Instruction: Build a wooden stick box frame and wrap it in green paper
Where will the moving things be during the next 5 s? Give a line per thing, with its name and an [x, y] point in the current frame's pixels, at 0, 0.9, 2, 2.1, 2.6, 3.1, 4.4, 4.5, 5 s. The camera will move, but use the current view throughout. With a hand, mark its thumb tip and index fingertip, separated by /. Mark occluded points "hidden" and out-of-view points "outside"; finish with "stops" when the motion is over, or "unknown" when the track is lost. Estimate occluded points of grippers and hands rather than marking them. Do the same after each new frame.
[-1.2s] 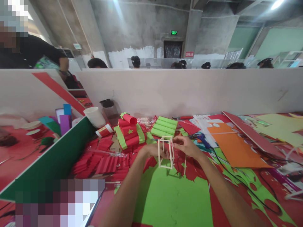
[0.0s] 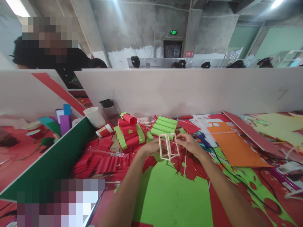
left hand: [170, 148]/[171, 145] [166, 146]/[162, 149] [165, 146]/[160, 148] [164, 146]/[161, 148] [163, 148]/[163, 146] stops
right hand: [175, 141]/[175, 141] [174, 146]/[179, 144] [173, 145]/[172, 142] [173, 145]/[172, 143] [172, 144]/[172, 145] [173, 143]/[173, 145] [175, 148]/[176, 151] stops

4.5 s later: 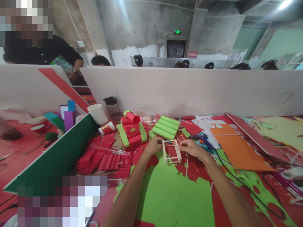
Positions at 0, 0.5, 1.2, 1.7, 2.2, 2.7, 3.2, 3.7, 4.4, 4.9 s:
left hand: [163, 148]/[165, 147] [163, 147]/[165, 147] [163, 148]/[163, 145] [164, 146]/[165, 147] [163, 147]/[164, 147] [163, 151]/[164, 151] [165, 153]/[164, 154] stops
right hand: [177, 148]/[178, 151] [177, 147]/[178, 151] [179, 144]/[179, 147] [176, 145]/[175, 145] [176, 145]/[175, 145] [176, 145]/[175, 145] [175, 146]/[174, 146] [182, 142]/[180, 140] [168, 163]/[170, 155] [168, 163]/[170, 155]

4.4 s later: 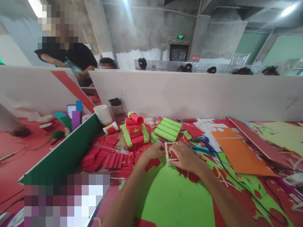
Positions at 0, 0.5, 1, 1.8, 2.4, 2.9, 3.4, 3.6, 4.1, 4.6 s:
wooden stick box frame: [170, 154] [170, 154] [174, 154] [174, 153] [174, 153] [174, 153] [174, 153] [174, 151] [178, 142] [182, 150]
right hand: [170, 164]/[172, 156] [170, 164]/[172, 156] [176, 160]/[177, 153] [179, 150]/[180, 152] [178, 150]/[179, 151] [178, 149]/[181, 154] [178, 149]/[182, 154] [179, 147]/[183, 152] [193, 136]/[190, 137] [189, 140]/[187, 140]

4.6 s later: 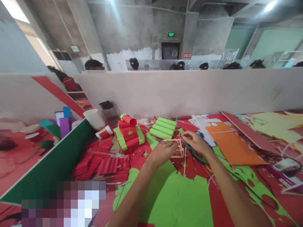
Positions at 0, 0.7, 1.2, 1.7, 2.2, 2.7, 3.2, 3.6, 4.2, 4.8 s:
long green paper strip: [152, 142] [152, 142] [159, 154] [162, 155] [162, 154] [161, 155] [151, 151] [151, 147] [151, 147] [151, 155]
left hand: [177, 151]/[177, 150] [163, 146]/[166, 145] [161, 150]/[164, 148] [155, 160]/[158, 158] [161, 163]/[161, 159] [159, 159]/[159, 157] [164, 162]/[162, 163] [159, 164]/[160, 166] [158, 160]/[159, 162] [164, 141]/[167, 137]
right hand: [183, 137]/[182, 138] [182, 145]/[179, 144] [182, 142]/[180, 143] [185, 141]/[181, 141] [185, 141]/[182, 141] [185, 141]/[182, 140] [184, 140]/[182, 140] [184, 140]/[181, 140] [182, 141]/[180, 141] [181, 143]/[178, 140]

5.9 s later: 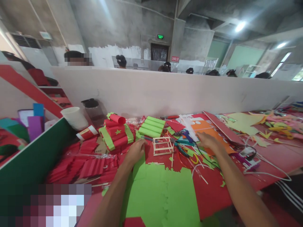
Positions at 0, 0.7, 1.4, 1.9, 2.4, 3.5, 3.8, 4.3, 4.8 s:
long green paper strip: [140, 166] [140, 165] [140, 156] stops
green paper scrap with cutouts: [206, 157] [206, 157] [214, 156] [212, 150] [218, 154] [213, 147] [216, 148] stops
left hand: [143, 146]/[147, 146] [143, 146]/[147, 146] [149, 169]/[151, 163] [150, 176]/[153, 166] [177, 165]/[177, 166] [191, 152]/[193, 151] [197, 151]/[197, 152] [202, 152]/[201, 152] [204, 153]/[201, 150]
right hand: [199, 143]/[196, 137] [201, 146]/[199, 143] [201, 139]/[203, 139] [201, 133]/[199, 132] [208, 147]/[205, 145] [205, 149]/[204, 150] [210, 147]/[211, 148] [208, 152]/[199, 142] [208, 152]/[205, 150]

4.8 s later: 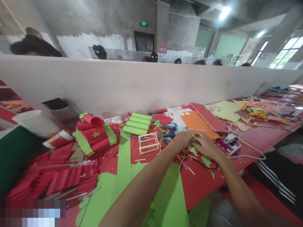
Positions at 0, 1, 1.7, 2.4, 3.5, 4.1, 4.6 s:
green paper scrap with cutouts: [193, 145] [194, 139] [192, 139] [192, 140] [190, 138] [190, 138] [194, 138]

